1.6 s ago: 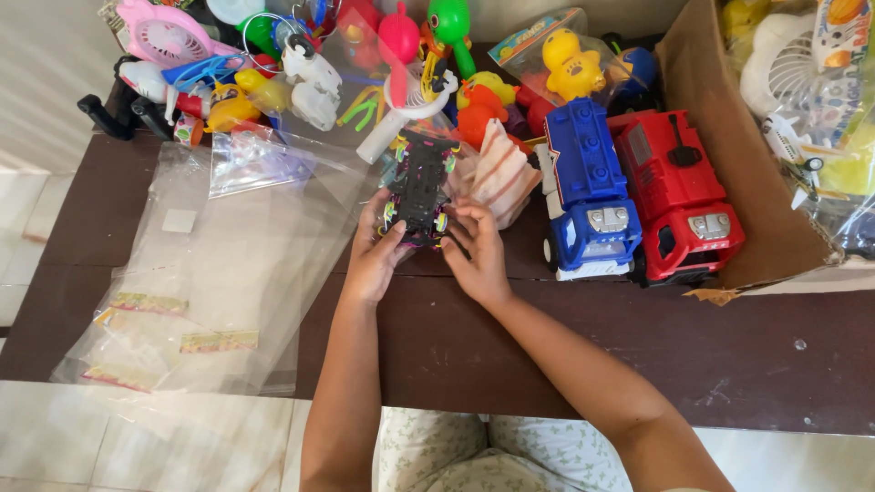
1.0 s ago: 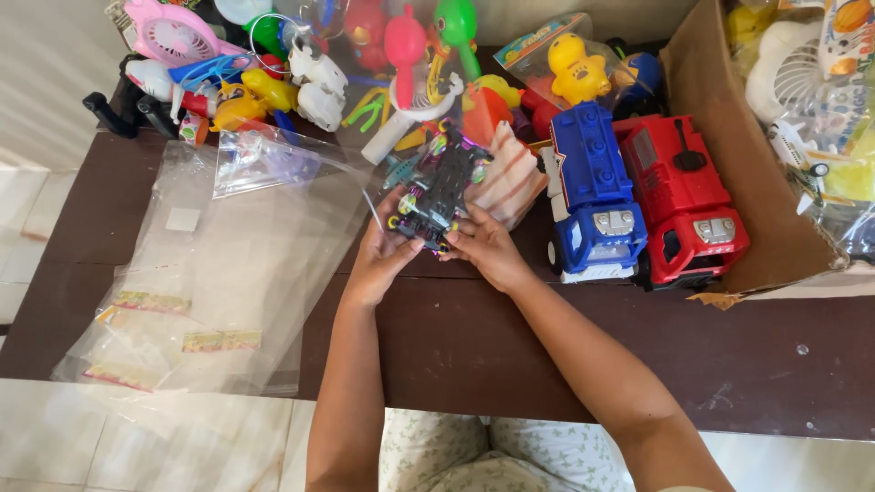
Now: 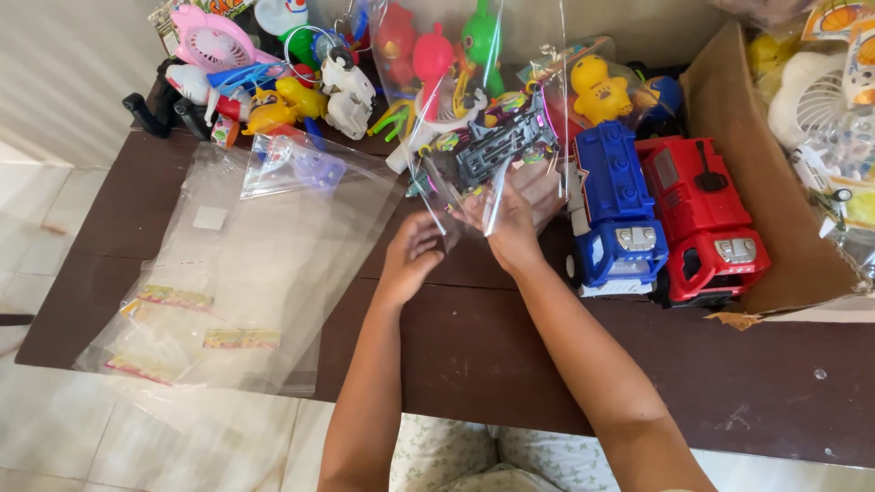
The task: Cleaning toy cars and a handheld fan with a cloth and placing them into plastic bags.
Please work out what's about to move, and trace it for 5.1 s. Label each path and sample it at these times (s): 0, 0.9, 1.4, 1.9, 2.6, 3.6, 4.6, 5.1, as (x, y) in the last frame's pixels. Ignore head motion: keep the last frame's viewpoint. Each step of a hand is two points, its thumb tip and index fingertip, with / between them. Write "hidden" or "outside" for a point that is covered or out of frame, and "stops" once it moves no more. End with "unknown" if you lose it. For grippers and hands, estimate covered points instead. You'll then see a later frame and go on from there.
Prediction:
pink toy race car: (495, 148) (432, 183) (431, 186) (429, 173) (412, 176) (410, 167) (412, 175) (413, 179)
clear plastic bag: (472, 116) (403, 175) (423, 190) (435, 197) (431, 201) (429, 201) (434, 216) (439, 215)
left hand: (442, 257)/(438, 217) (423, 230)/(409, 207) (374, 218)/(368, 186) (418, 225)/(415, 213) (389, 219)/(388, 208) (404, 218)/(398, 206) (351, 211)/(354, 218) (370, 211)/(365, 213)
right hand: (468, 201)/(482, 186) (435, 250)/(443, 205) (427, 247)/(434, 197) (432, 237)/(438, 192) (420, 233)/(431, 198) (421, 217)/(429, 195) (419, 220)/(429, 203) (416, 223)/(426, 204)

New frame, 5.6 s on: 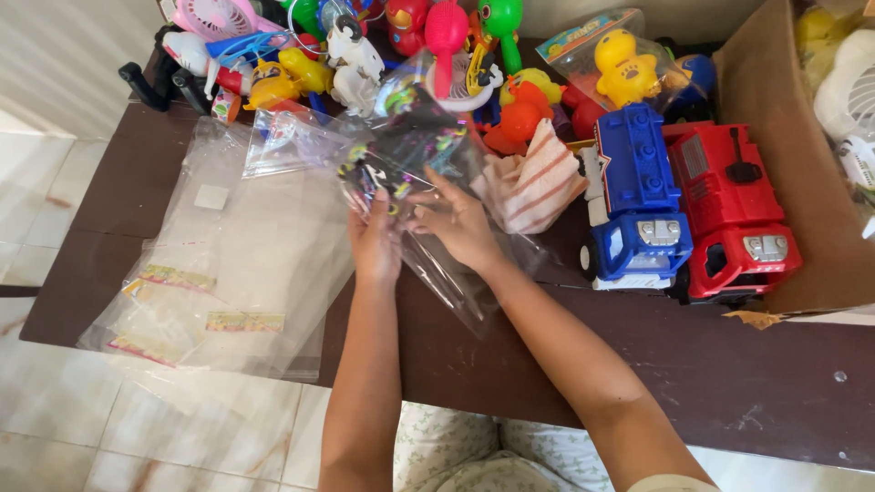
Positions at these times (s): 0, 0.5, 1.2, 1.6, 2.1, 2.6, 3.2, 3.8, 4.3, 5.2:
pink toy race car: (399, 153) (326, 143) (440, 179) (451, 164) (453, 189) (452, 201) (442, 202) (431, 200) (466, 172) (448, 184)
clear plastic bag: (431, 198) (391, 193) (449, 248) (443, 143) (453, 112) (447, 147) (441, 174) (431, 177) (466, 155) (455, 193)
left hand: (380, 188)/(373, 183) (309, 191)/(318, 187) (373, 186)/(408, 193) (394, 194)/(388, 183) (367, 178)/(356, 189) (377, 179)/(373, 200) (365, 180)/(362, 203) (311, 197)/(328, 191) (403, 209)/(400, 186) (389, 190)/(390, 191)
right hand: (417, 212)/(426, 170) (548, 155)/(537, 143) (516, 172)/(502, 168) (530, 133)/(530, 128) (555, 123)/(556, 122) (544, 143)/(554, 108) (498, 216)/(506, 166) (499, 202)/(504, 180) (536, 131)/(547, 133) (514, 148)/(515, 137)

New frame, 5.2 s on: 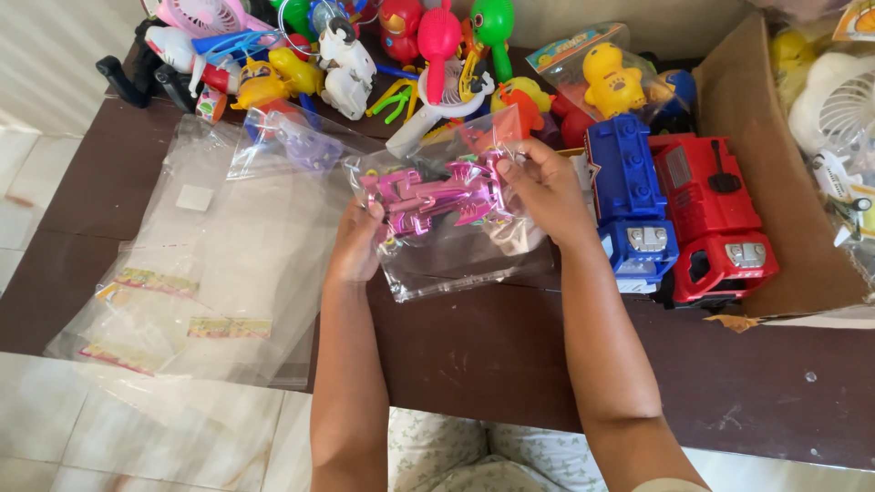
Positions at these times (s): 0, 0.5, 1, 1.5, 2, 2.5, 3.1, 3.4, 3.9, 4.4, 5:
pink toy race car: (437, 195) (428, 184) (405, 164) (426, 174) (438, 180) (430, 180) (426, 185) (439, 128) (665, 40) (649, 31) (659, 33)
clear plastic bag: (444, 205) (438, 204) (411, 180) (429, 171) (441, 172) (430, 173) (429, 184) (440, 128) (662, 43) (644, 26) (661, 32)
left hand: (379, 200)/(379, 200) (385, 202)/(376, 179) (368, 195)/(358, 177) (386, 213)/(374, 191) (377, 237)/(388, 176) (383, 205)/(350, 171) (370, 196)/(370, 176) (353, 196)/(368, 162) (445, 229)/(439, 202) (447, 218)/(447, 197) (449, 213)/(449, 195)
right hand: (502, 163)/(502, 153) (486, 207)/(501, 142) (530, 162)/(529, 126) (505, 178)/(521, 172) (509, 170)/(523, 168) (501, 171)/(520, 146) (462, 206)/(444, 175) (501, 139)/(491, 126) (694, 72)/(704, 68) (646, 47)/(696, 37) (532, 126)/(556, 114)

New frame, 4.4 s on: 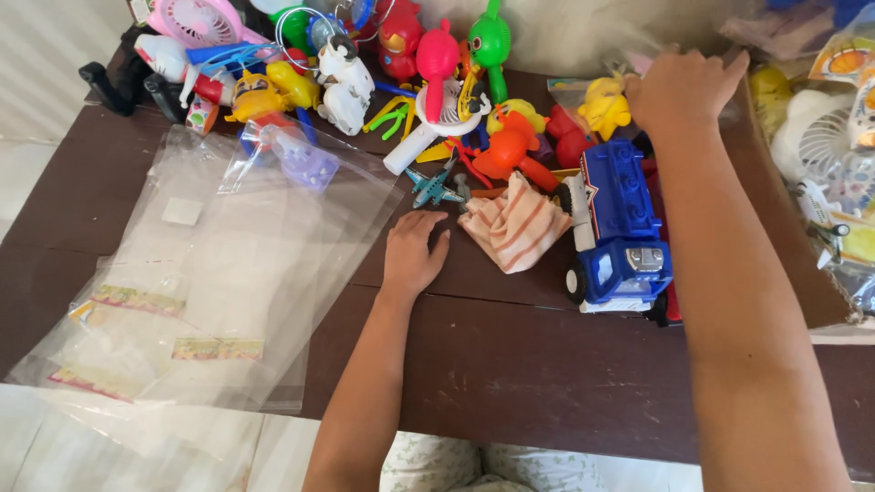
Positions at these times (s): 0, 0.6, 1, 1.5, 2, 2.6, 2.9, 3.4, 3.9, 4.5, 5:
clear plastic bag: (632, 57) (647, 68) stops
striped cloth: (514, 223) (514, 223) (510, 232) (504, 287) (518, 282) (522, 287) (524, 294) (510, 227) (510, 191) (509, 207) (496, 233)
white handheld fan: (442, 116) (442, 116) (442, 116) (442, 116) (444, 118) (438, 118) (444, 147) (435, 163) (476, 159) (467, 167) (454, 167)
left hand: (444, 237)/(445, 216) (446, 232)/(446, 214) (458, 228)/(458, 216) (443, 226)/(444, 228) (401, 146)/(402, 128) (392, 134)/(394, 116) (389, 184)/(390, 155) (425, 221)/(427, 207) (460, 233)/(467, 216) (460, 248)/(453, 220) (434, 226)/(448, 216)
right hand: (634, 77)/(679, 71) (530, 149)/(552, 137) (473, 269)/(484, 246) (471, 296)/(469, 274) (465, 303)/(469, 285) (468, 301)/(471, 284) (468, 302)/(472, 286) (502, 225)/(522, 211) (467, 260)/(461, 223) (468, 255)/(468, 231) (461, 261)/(460, 233)

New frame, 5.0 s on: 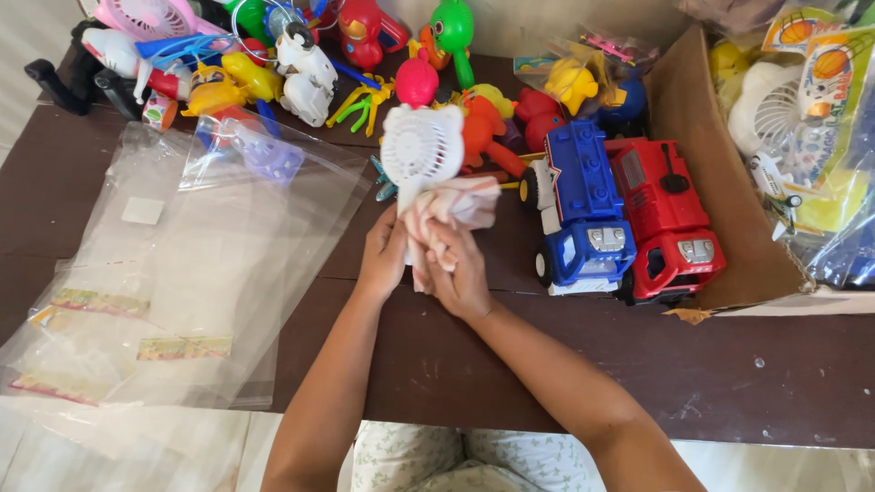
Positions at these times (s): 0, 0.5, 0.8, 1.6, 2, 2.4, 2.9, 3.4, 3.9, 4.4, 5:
striped cloth: (451, 219) (435, 229) (474, 207) (479, 207) (464, 210) (446, 218) (431, 255) (424, 246) (431, 266) (425, 265) (485, 206)
white handheld fan: (418, 154) (409, 158) (435, 177) (450, 180) (432, 166) (418, 162) (395, 168) (382, 163) (393, 169) (409, 173) (433, 179)
left hand: (401, 216)/(416, 206) (392, 212)/(401, 208) (404, 220)/(420, 217) (434, 245)/(439, 230) (413, 228)/(423, 220) (406, 222)/(424, 218) (397, 219)/(391, 187) (394, 218)/(386, 190) (399, 221)/(398, 191) (392, 219)/(415, 224) (427, 233)/(413, 223)
right hand: (428, 251)/(426, 223) (411, 265)/(409, 232) (449, 242)/(478, 206) (449, 240)/(472, 202) (428, 245)/(454, 207) (425, 252)/(429, 226) (422, 261)/(425, 229) (399, 277)/(408, 242) (412, 262)/(423, 224) (408, 272)/(423, 236) (438, 258)/(471, 225)

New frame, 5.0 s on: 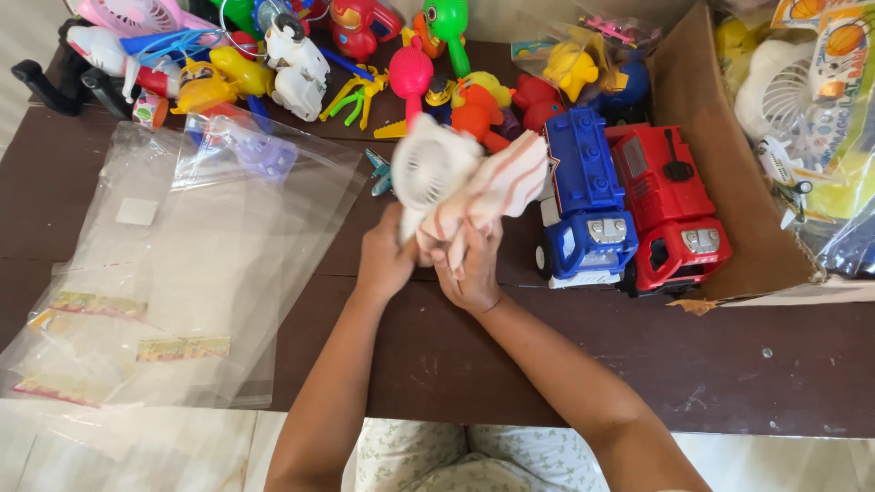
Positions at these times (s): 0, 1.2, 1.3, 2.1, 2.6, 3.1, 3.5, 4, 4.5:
striped cloth: (485, 194) (468, 226) (467, 231) (478, 250) (466, 249) (486, 190) (485, 176) (484, 179) (471, 190)
white handheld fan: (431, 168) (446, 200) (450, 200) (462, 207) (446, 189) (428, 166) (447, 174) (440, 168) (431, 201)
left hand: (426, 224)/(413, 213) (430, 236)/(432, 244) (432, 241)/(431, 249) (449, 247)/(442, 256) (428, 231)/(413, 204) (409, 217)/(394, 195) (417, 222)/(422, 204) (415, 215)/(416, 196) (420, 222)/(421, 208)
right hand: (438, 249)/(471, 214) (472, 219)/(488, 185) (485, 213)/(496, 182) (496, 212)/(509, 179) (502, 224)/(498, 185) (428, 262)/(431, 240) (434, 241)/(437, 220) (434, 239)/(437, 208) (424, 250)/(422, 224)

